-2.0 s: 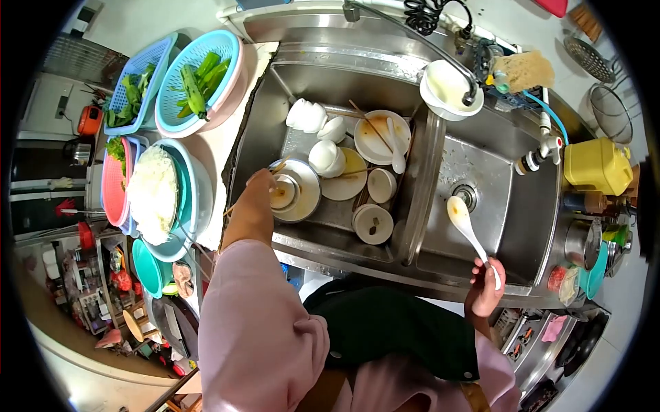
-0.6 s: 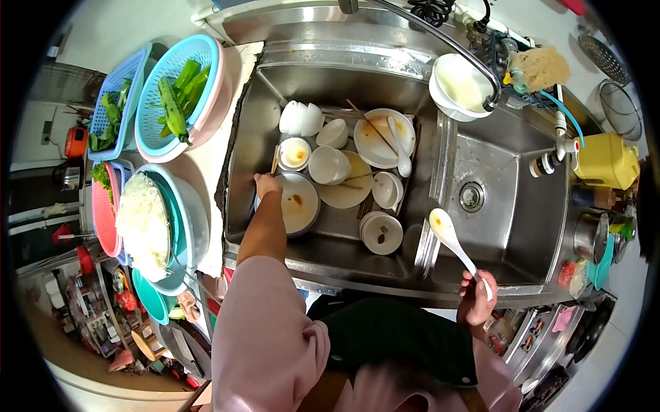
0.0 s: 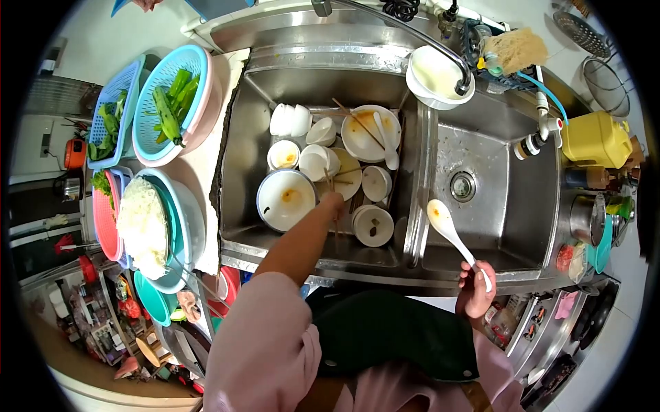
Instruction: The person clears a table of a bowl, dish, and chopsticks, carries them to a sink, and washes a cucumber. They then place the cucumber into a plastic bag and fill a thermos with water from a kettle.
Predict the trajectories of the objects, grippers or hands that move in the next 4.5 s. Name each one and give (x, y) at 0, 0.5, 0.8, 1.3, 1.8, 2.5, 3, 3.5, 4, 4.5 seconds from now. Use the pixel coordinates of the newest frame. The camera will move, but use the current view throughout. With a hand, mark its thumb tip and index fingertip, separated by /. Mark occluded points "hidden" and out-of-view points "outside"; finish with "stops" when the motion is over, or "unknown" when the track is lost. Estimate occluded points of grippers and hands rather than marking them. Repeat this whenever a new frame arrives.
large white serving spoon: (452, 235) (462, 246) (469, 245) (483, 243) (477, 245) (465, 239) (465, 249) (454, 256) (396, 192) hidden
wooden chopsticks: (331, 187) (321, 197) (325, 202) (319, 195) (335, 110) (324, 100) (357, 172) (354, 179) (327, 219) hidden
shallow white plate: (339, 175) (337, 176) (342, 180) (346, 189) (345, 129) (339, 116) (371, 127) stops
left hand: (343, 197)/(344, 199) (328, 196)/(330, 196) (331, 188)/(332, 190) (330, 190)/(309, 192) (335, 130)/(319, 123) (320, 120)/(314, 116) (353, 147)/(358, 145) (361, 172)/(364, 175) (347, 192)/(342, 198) (389, 174)/(384, 172)
right hand: (481, 272)/(479, 262) (487, 283)/(486, 274) (495, 285)/(494, 273) (511, 285)/(508, 272) (504, 283)/(501, 271) (494, 280)/(492, 267) (493, 289)/(490, 278) (481, 294)/(480, 282) (379, 228)/(382, 218) (511, 214)/(512, 210)

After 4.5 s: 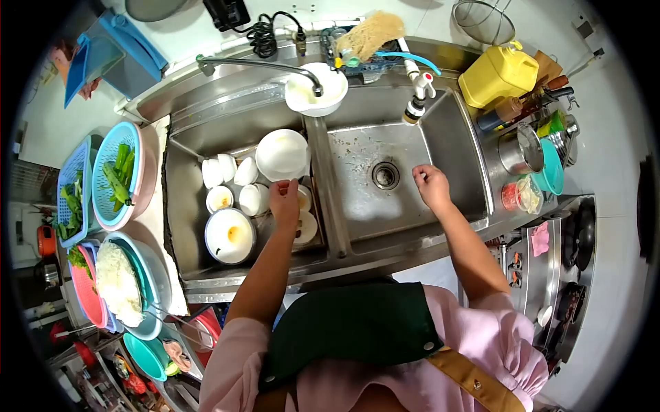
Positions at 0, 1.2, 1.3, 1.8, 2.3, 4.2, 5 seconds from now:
metal drain strainer: (385, 175) (389, 171) (385, 184) (250, 368) (241, 353) hidden (405, 262)
left hand: (293, 183)/(290, 184) (314, 340)/(309, 339) (311, 348)/(307, 348) (321, 401)/(324, 400) (346, 398)/(347, 398) (388, 139)/(395, 140) (370, 267)/(370, 250)
right hand: (415, 176)/(416, 172) (396, 181)/(393, 178) (397, 194)/(392, 192) (258, 364)/(255, 364) (242, 346)/(241, 349) (405, 149)/(399, 145) (432, 161)/(424, 139)

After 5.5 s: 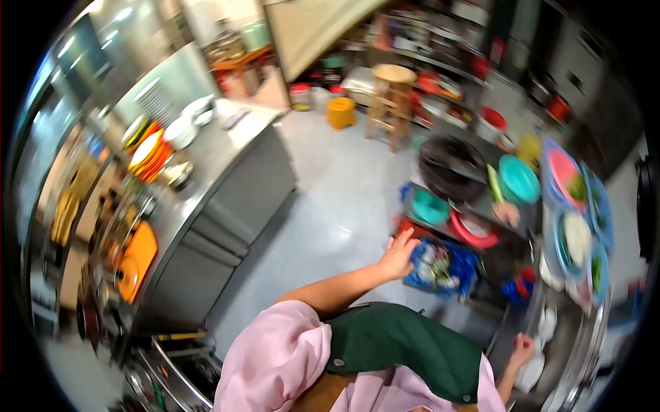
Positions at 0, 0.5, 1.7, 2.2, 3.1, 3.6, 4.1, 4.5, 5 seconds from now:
left hand: (410, 265)/(418, 245) (303, 198)/(301, 186) (259, 109)/(261, 106) (283, 76)/(282, 75) (234, 68)/(234, 72) (215, 106)/(215, 110) (190, 84)/(189, 86) (193, 92)/(192, 95) (188, 90)/(190, 89)
right hand: (522, 336)/(522, 340) (403, 172)/(402, 159) (343, 130)/(347, 131) (348, 88)/(350, 89) (274, 75)/(275, 77) (229, 64)/(230, 65) (209, 56)/(210, 57) (212, 54)/(214, 59) (207, 57)/(208, 60)

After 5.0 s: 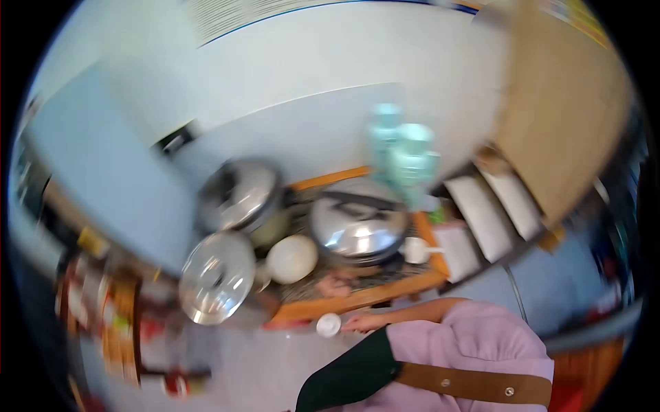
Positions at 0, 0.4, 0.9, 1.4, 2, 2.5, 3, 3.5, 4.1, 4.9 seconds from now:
clear pitcher with white lid: (329, 325) (474, 317) (570, 298) (611, 273) hidden hidden hidden hidden hidden hidden
left hand: (301, 409)/(294, 402) (385, 315)/(381, 309) (487, 282)/(482, 281) (593, 239)/(589, 238) (593, 232)/(590, 231) unknown
right hand: (343, 330)/(350, 333) (480, 325)/(478, 330) (577, 300)/(571, 309) (614, 277)/(610, 283) unknown

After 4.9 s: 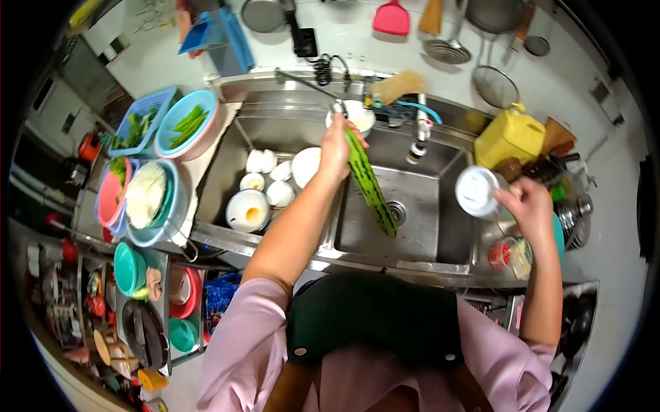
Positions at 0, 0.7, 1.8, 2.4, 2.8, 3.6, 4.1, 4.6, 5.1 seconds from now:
clear pitcher with white lid: (483, 194) (449, 138) (442, 139) (455, 146) (455, 145) (448, 121) (422, 88) (429, 82) (487, 209)
long striped cucumber: (368, 180) (409, 180) (415, 168) (401, 160) (379, 163) (384, 156) (395, 161) (395, 162) (395, 167)
left hand: (333, 115)/(349, 127) (428, 144)/(425, 148) (402, 109)/(403, 128) (346, 99)/(361, 117) (364, 148)/(365, 148) (381, 141)/(383, 142) (403, 159)/(398, 147) (415, 166)/(408, 154) (400, 181)/(400, 166)
right hand: (498, 195)/(519, 204) (450, 136)/(470, 129) (440, 140)/(458, 128) (451, 146)/(470, 134) (458, 144)/(481, 135) (426, 153)/(439, 138) (404, 132)/(411, 119) (428, 141)/(437, 129) (484, 224)/(505, 237)

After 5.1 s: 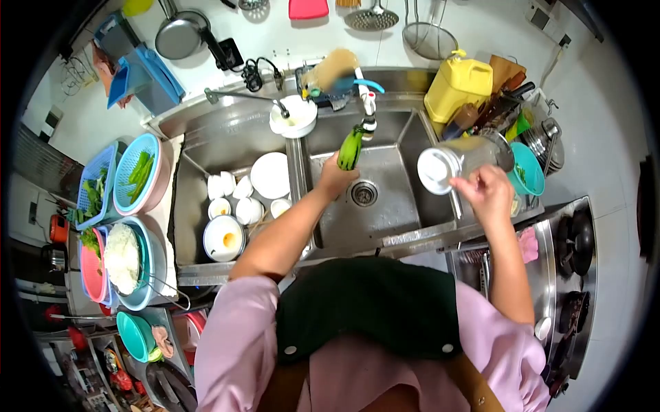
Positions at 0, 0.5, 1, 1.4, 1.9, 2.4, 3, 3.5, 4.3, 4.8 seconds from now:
clear pitcher with white lid: (457, 165) (451, 190) (428, 181) (265, 323) outside outside outside stops
long striped cucumber: (351, 149) (333, 155) (305, 169) outside outside outside hidden outside outside outside
left hand: (360, 163)/(354, 147) (352, 158)/(345, 144) (328, 165)/(304, 158) outside outside outside unknown
right hand: (458, 181)/(483, 187) (468, 199)/(481, 207) (444, 178)/(453, 177) (268, 278)/(272, 275) outside outside outside outside outside outside

